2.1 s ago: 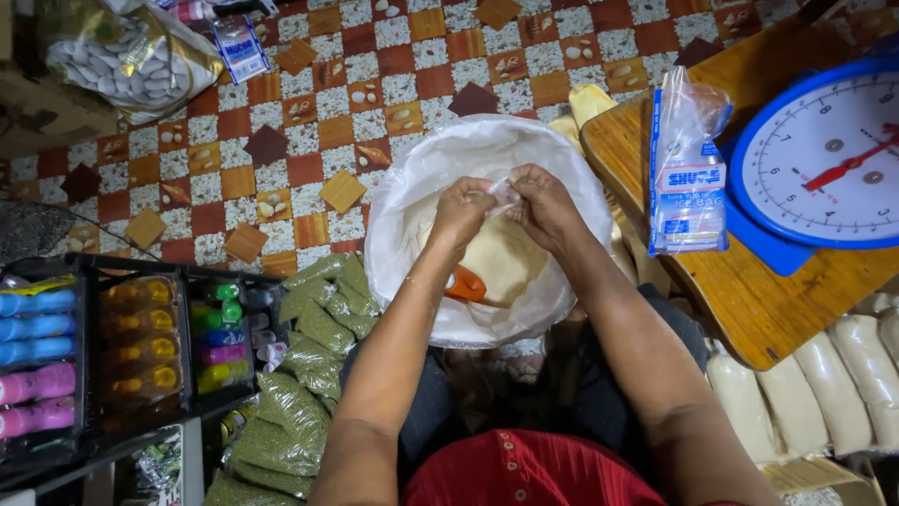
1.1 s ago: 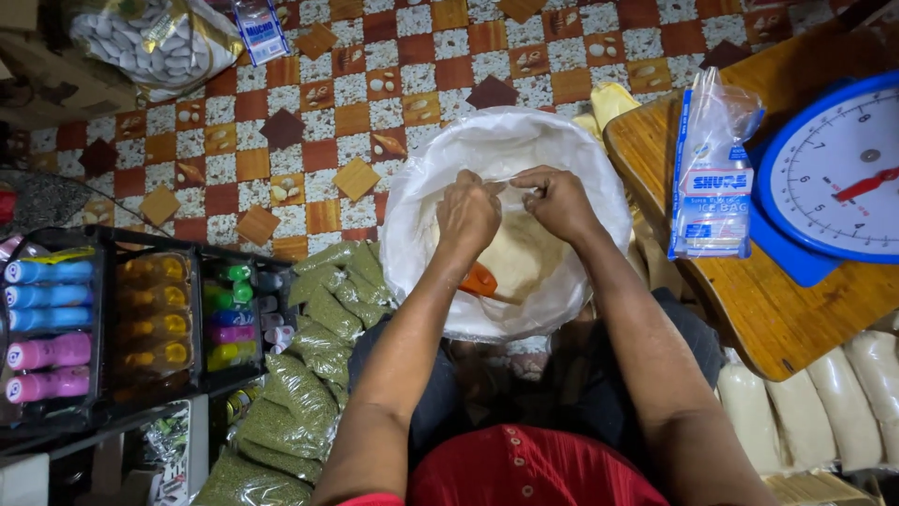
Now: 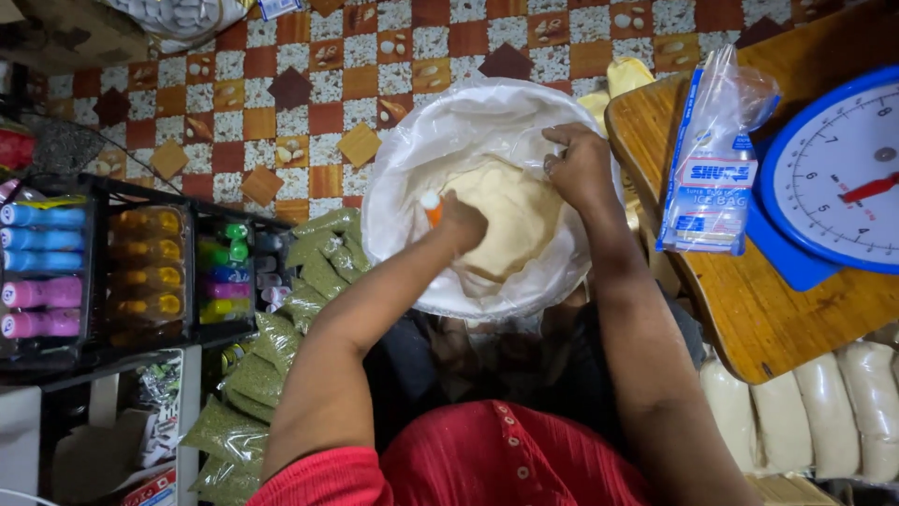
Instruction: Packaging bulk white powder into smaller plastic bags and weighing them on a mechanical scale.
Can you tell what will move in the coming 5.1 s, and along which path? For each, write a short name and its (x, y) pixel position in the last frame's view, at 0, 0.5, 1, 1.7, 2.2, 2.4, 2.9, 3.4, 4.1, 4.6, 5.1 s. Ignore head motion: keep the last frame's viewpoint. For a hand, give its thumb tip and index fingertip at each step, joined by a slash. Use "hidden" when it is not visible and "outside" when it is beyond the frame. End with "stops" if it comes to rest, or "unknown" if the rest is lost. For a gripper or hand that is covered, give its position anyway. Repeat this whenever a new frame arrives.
orange plastic scoop: (441, 216) (508, 212) (532, 217) (490, 220) (448, 219) (431, 208) (446, 187) (488, 177) (501, 174) (467, 123) (451, 168)
small clear plastic bag: (541, 159) (539, 159) (544, 157) (533, 157) (527, 164) (514, 169) (499, 182) (491, 188) (495, 189) (503, 189) (507, 181)
left hand: (473, 231)/(472, 232) (492, 224)/(501, 208) (518, 212)/(523, 215) (487, 232)/(487, 217) (436, 239)/(429, 211) (420, 232)/(409, 202) (439, 213)/(431, 179) (488, 167)/(476, 156) (509, 121)/(511, 126) (528, 118)/(529, 123) (445, 180)/(435, 163)
right hand: (551, 156)/(544, 133) (550, 156)/(542, 129) (554, 157)/(543, 131) (545, 159)/(535, 133) (540, 162)/(527, 141) (531, 170)/(519, 147) (506, 185)/(496, 152) (493, 189)/(486, 158) (491, 179)/(494, 163) (499, 167)/(500, 154) (513, 161)/(514, 127)

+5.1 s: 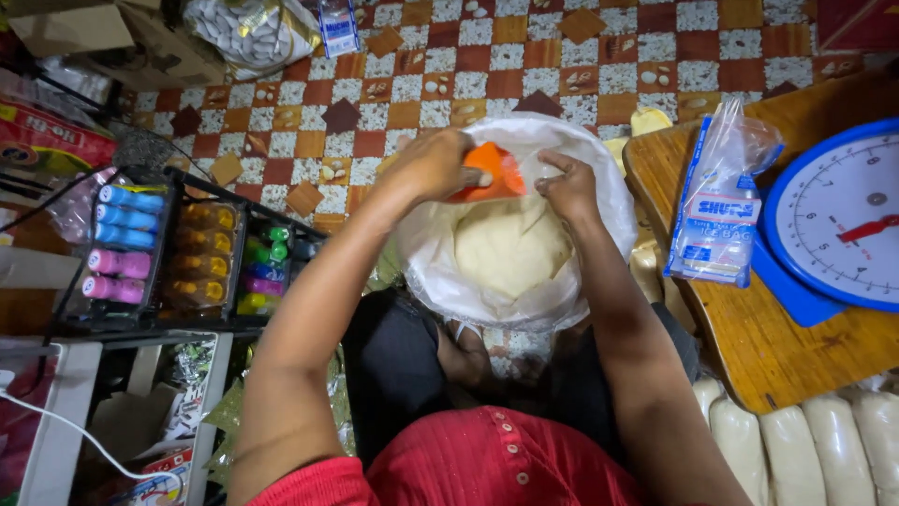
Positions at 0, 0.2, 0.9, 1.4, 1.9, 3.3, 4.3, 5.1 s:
orange plastic scoop: (485, 170) (481, 220) (542, 240) (514, 275) (481, 225) (517, 183) (500, 164) (475, 190)
small clear plastic bag: (532, 201) (541, 197) (545, 189) (540, 188) (537, 186) (522, 219) (524, 206) (529, 204)
left hand: (478, 186)/(470, 173) (483, 229)/(474, 213) (551, 261)/(555, 261) (512, 290)/(522, 271) (469, 241)/(476, 219) (532, 166)/(531, 146) (495, 175)/(483, 164) (472, 204)/(461, 190)
right hand: (539, 183)/(542, 154) (549, 182)/(554, 154) (551, 179)/(559, 145) (547, 183)/(547, 147) (548, 186)/(542, 148) (524, 202)/(524, 178) (527, 199)/(523, 164) (542, 194)/(538, 160)

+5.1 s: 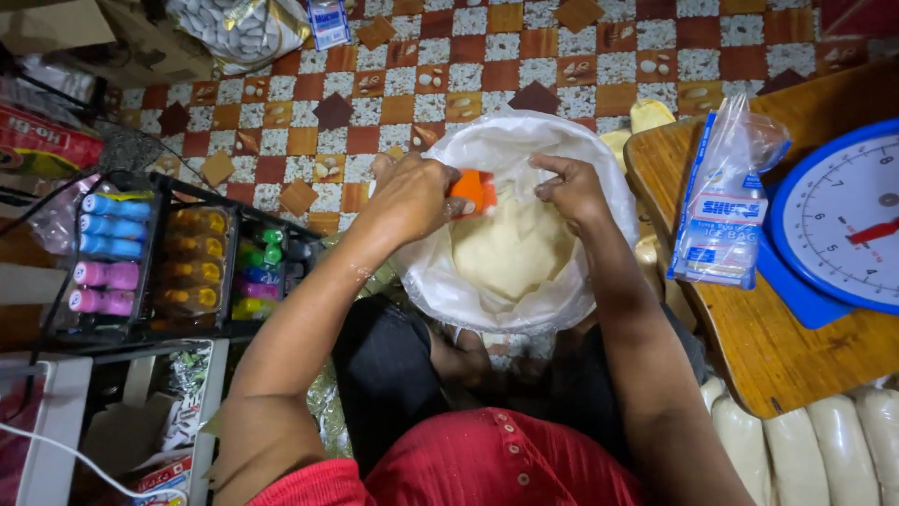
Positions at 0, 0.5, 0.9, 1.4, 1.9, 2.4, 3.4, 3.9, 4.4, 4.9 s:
orange plastic scoop: (468, 190) (473, 168) (519, 258) (517, 243) (523, 262) (500, 247) (458, 189) (477, 177) (516, 189) (533, 200)
small clear plastic bag: (524, 201) (523, 204) (533, 181) (527, 167) (527, 170) (532, 169) (538, 198) (526, 210) (522, 225) (514, 230)
left hand: (465, 205)/(454, 189) (466, 208)/(460, 193) (507, 266)/(510, 256) (528, 254)/(537, 249) (512, 273)/(516, 268) (497, 255)/(502, 235) (438, 207)/(439, 179) (470, 194)/(466, 167) (528, 171)/(515, 162) (548, 157)/(543, 154)
right hand: (537, 190)/(533, 155) (536, 191)/(532, 154) (540, 175)/(541, 143) (534, 178)/(534, 145) (537, 180)/(535, 150) (541, 181)/(537, 149) (540, 184)/(534, 149) (528, 192)/(525, 154) (514, 203)/(506, 179) (512, 203)/(510, 183)

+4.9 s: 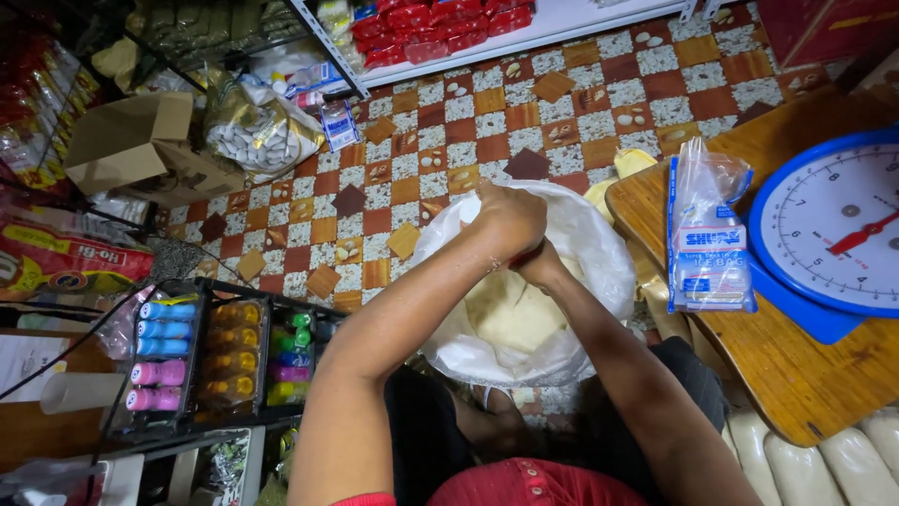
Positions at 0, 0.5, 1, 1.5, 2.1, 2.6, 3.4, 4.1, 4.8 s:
orange plastic scoop: (520, 257) (478, 244) (465, 252) (503, 308) (529, 321) (507, 310) (452, 258) (481, 238) (523, 246)
small clear plastic bag: (515, 285) (517, 277) (518, 273) (520, 248) (525, 257) (525, 257) (525, 262) (519, 263) (520, 280)
left hand: (525, 220)/(522, 217) (480, 239)/(470, 232) (455, 269)/(447, 258) (496, 309)/(498, 306) (534, 322)/(529, 319) (504, 308)/(508, 304) (445, 272)/(443, 251) (477, 245)/(474, 238) (531, 218)/(530, 210)
right hand: (509, 262)/(505, 244) (506, 260)/(497, 235) (517, 256)/(509, 231) (530, 242)/(523, 213) (525, 244)/(521, 214) (523, 241)/(519, 212) (521, 245)/(516, 217) (516, 252)/(507, 222) (515, 258)/(510, 236)

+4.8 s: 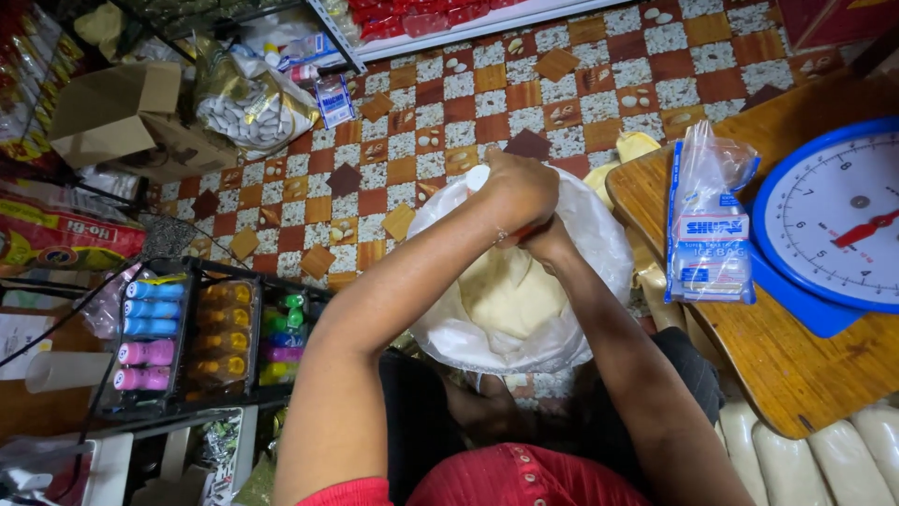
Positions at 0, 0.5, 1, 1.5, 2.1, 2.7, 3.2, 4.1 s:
orange plastic scoop: (523, 231) (486, 219) (492, 223) (506, 231) (476, 289) (506, 302) (530, 306) (448, 253)
small clear plastic bag: (518, 264) (520, 255) (517, 258) (522, 263) (520, 256) (529, 247) stops
left hand: (532, 202)/(531, 193) (491, 208)/(482, 203) (477, 230)/(472, 228) (494, 237)/(490, 237) (469, 298)/(464, 290) (518, 310)/(521, 309) (533, 303)/(533, 301) (438, 271)/(439, 250)
right hand: (514, 243)/(510, 219) (512, 238)/(507, 207) (511, 241)/(506, 208) (511, 241)/(507, 211) (521, 237)/(515, 207) (525, 231)/(523, 199) (523, 230)/(522, 198) (522, 234)/(516, 201)

